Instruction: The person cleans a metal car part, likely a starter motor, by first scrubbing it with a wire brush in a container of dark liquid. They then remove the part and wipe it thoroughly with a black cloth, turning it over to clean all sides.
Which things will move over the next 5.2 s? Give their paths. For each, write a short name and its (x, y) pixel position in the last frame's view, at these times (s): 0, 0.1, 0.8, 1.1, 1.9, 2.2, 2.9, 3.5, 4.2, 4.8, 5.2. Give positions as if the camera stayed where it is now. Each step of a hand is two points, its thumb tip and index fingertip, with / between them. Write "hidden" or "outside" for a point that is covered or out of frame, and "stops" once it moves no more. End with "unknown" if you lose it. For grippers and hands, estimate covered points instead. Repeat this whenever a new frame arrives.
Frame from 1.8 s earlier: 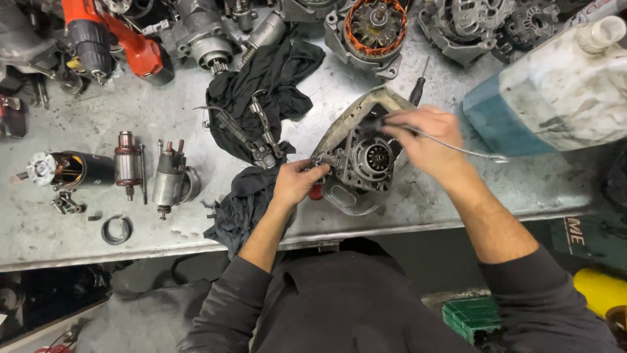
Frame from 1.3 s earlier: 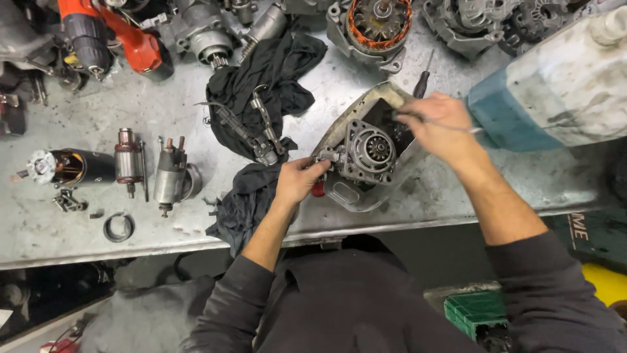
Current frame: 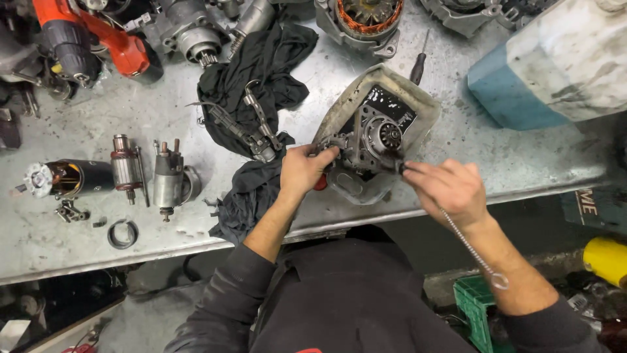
metal starter motor housing: (372, 141) (372, 140) (372, 140) (374, 140) (359, 152) (359, 155) (363, 149) (373, 141) stops
brush with twisted wire handle: (444, 214) (439, 202) (440, 185) (442, 107) (393, 137) (384, 145) (378, 135) (435, 129) (450, 143) (476, 191) (437, 128)
left hand: (334, 150)/(321, 153) (337, 150)/(323, 154) (345, 169)/(325, 140) (343, 166)/(321, 138) (342, 165)/(327, 135) (343, 164)/(324, 136) (340, 166)/(325, 135) (340, 166)/(324, 137) (340, 164)/(324, 135) (336, 165)/(325, 133) (334, 165)/(325, 132)
right hand: (410, 179)/(404, 174) (403, 171)/(401, 166) (398, 160)/(400, 153) (417, 112)/(420, 103) (358, 139)/(356, 133) (356, 143)/(351, 138) (362, 133)/(354, 129) (394, 124)/(388, 119) (420, 136)/(415, 130) (435, 171)/(437, 161) (399, 124)/(399, 120)

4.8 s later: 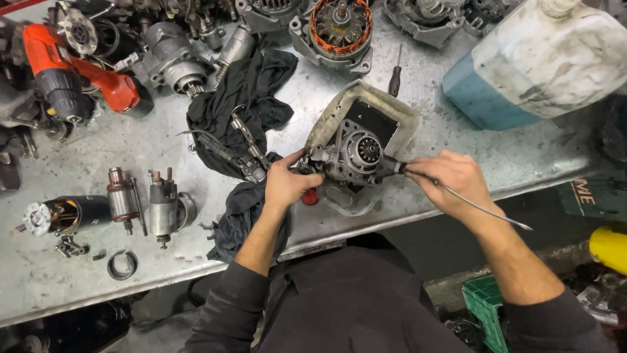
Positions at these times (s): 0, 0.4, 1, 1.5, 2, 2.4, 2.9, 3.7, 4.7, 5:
brush with twisted wire handle: (449, 189) (406, 134) (425, 126) (445, 157) (437, 174) (424, 217) (428, 218) (430, 219) (456, 149) (459, 150)
left hand: (319, 178)/(306, 148) (317, 179)/(306, 147) (318, 178)/(306, 149) (318, 177)/(306, 147) (319, 175)/(306, 146) (320, 174)/(305, 146) (320, 177)/(306, 148) (322, 179)/(310, 150) (312, 155)/(325, 124) (311, 144)/(333, 113)
right hand: (409, 174)/(409, 165) (370, 133)/(369, 130) (395, 125)/(392, 121) (411, 144)/(410, 137) (405, 161)/(408, 156) (396, 192)/(397, 185) (410, 195)/(404, 187) (408, 196)/(407, 189) (421, 138)/(424, 129) (422, 138)/(425, 130)

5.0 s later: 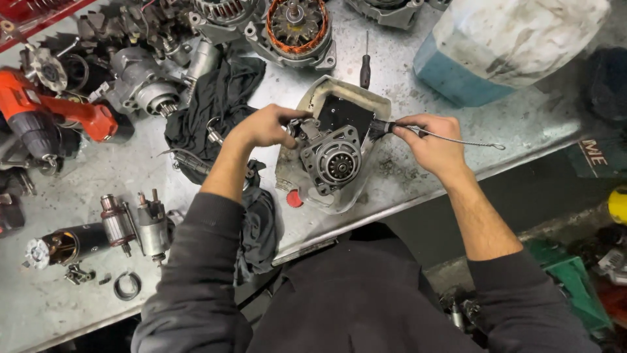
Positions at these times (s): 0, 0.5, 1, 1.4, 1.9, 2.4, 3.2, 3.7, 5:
metal starter motor housing: (331, 159) (329, 148) (325, 141) (328, 135) (331, 137) (335, 130) stops
brush with twisted wire handle: (436, 136) (438, 130) (440, 121) (398, 127) (405, 142) (422, 133) (324, 194) (321, 188) (416, 120)
dark gray-black cloth: (258, 227) (258, 227) (258, 227) (258, 227) (258, 227) (258, 227) (255, 216) (257, 213) (249, 214)
left hand: (291, 148)/(310, 114) (298, 123)/(330, 97) (297, 114)/(325, 98) (305, 121)/(299, 97) (327, 172)/(305, 134) (262, 202)/(240, 183) (253, 238)/(239, 227) (257, 237)/(243, 224) (224, 220)/(220, 216)
right hand: (397, 129)/(400, 121) (400, 123)/(403, 114) (398, 116)/(401, 105) (373, 116)/(375, 108) (376, 133)/(375, 128) (393, 124)/(394, 117) (310, 167)/(297, 165) (301, 173)/(297, 170) (410, 121)/(412, 115)

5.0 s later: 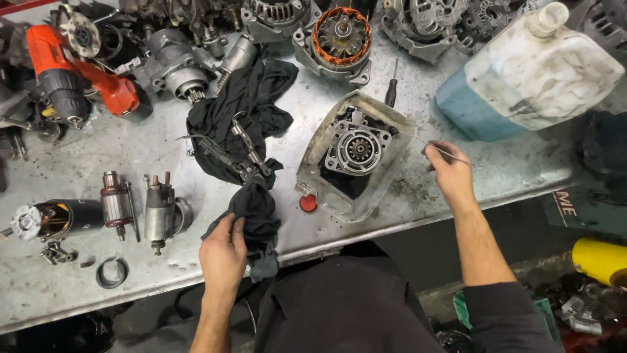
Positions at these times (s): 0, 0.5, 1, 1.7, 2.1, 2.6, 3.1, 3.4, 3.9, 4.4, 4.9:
dark gray-black cloth: (253, 218) (255, 235) (310, 266) (391, 285) (371, 273) (364, 202) (296, 260) (270, 276) outside (272, 246) (316, 238)
left hand: (240, 220)/(234, 215) (267, 236)/(250, 241) (295, 285)/(280, 259) (302, 280)/(304, 257) (307, 255)/(305, 237) (328, 191)/(338, 190) (291, 215)/(301, 211) (210, 257)/(212, 253) (215, 327)/(178, 302) (231, 279)/(217, 245) (275, 277)/(294, 269)
right hand: (430, 147)/(430, 143) (403, 218)/(409, 202) (331, 286)/(333, 266) (463, 288)/(446, 269) (422, 280)/(392, 258) (421, 261)/(415, 233) (423, 264)/(404, 240) (439, 231)/(423, 203) outside/(258, 305) (330, 242)/(327, 226) (364, 243)/(374, 216)

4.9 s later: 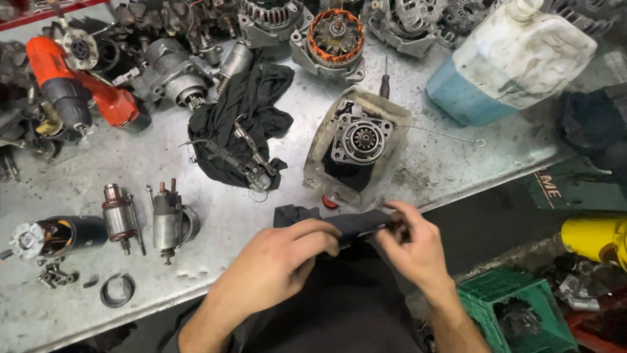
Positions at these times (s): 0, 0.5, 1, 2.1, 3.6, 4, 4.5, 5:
metal starter motor housing: (361, 138) (361, 138) (361, 138) (361, 138) (356, 127) stops
dark gray-black cloth: (338, 226) (283, 227) (278, 229) (320, 213) (386, 163) (382, 164) (386, 160) (386, 161)
left hand: (309, 261)/(329, 249) (254, 239)/(237, 241) (258, 260)/(259, 254) (275, 238)/(273, 222) (382, 134)/(361, 102) (377, 133)/(357, 121) (384, 155)/(362, 115) (361, 175)/(375, 109)
right hand: (383, 228)/(390, 201) (370, 175)/(404, 124) (356, 187)/(362, 124) (373, 231)/(381, 216) (429, 181)/(436, 167) (425, 186)/(431, 174) (427, 191)/(431, 177) (427, 191)/(428, 179)

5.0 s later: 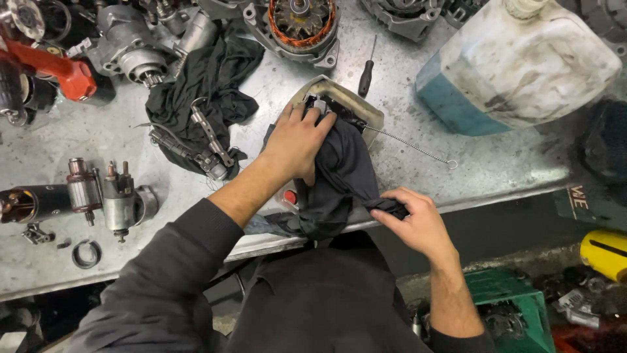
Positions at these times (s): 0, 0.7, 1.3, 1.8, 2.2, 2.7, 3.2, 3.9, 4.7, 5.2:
metal starter motor housing: (318, 127) (288, 137) (246, 162) (228, 182) (215, 195) (220, 201) (155, 234) (144, 244) (120, 279) (124, 273)
dark gray-black cloth: (336, 175) (292, 175) (240, 214) (240, 233) (203, 258) (192, 272) (153, 294) (182, 291) (152, 285) (136, 273)
left hand: (308, 185)/(331, 113) (286, 186)/(252, 119) (211, 211)/(220, 176) (164, 239)/(203, 182) (142, 248)/(184, 184) (156, 256)/(182, 207) (109, 267)/(132, 219) (91, 312)/(131, 249) (102, 348)/(119, 257) (135, 309)/(124, 257)
right hand: (375, 213)/(382, 199) (367, 237)/(372, 221) (279, 273)/(290, 253) (281, 244)/(279, 234) (264, 260)/(266, 241) (277, 269)/(268, 257) (227, 295)/(235, 257) (197, 291)/(203, 274) (153, 290)/(129, 261) (154, 333)/(128, 304)

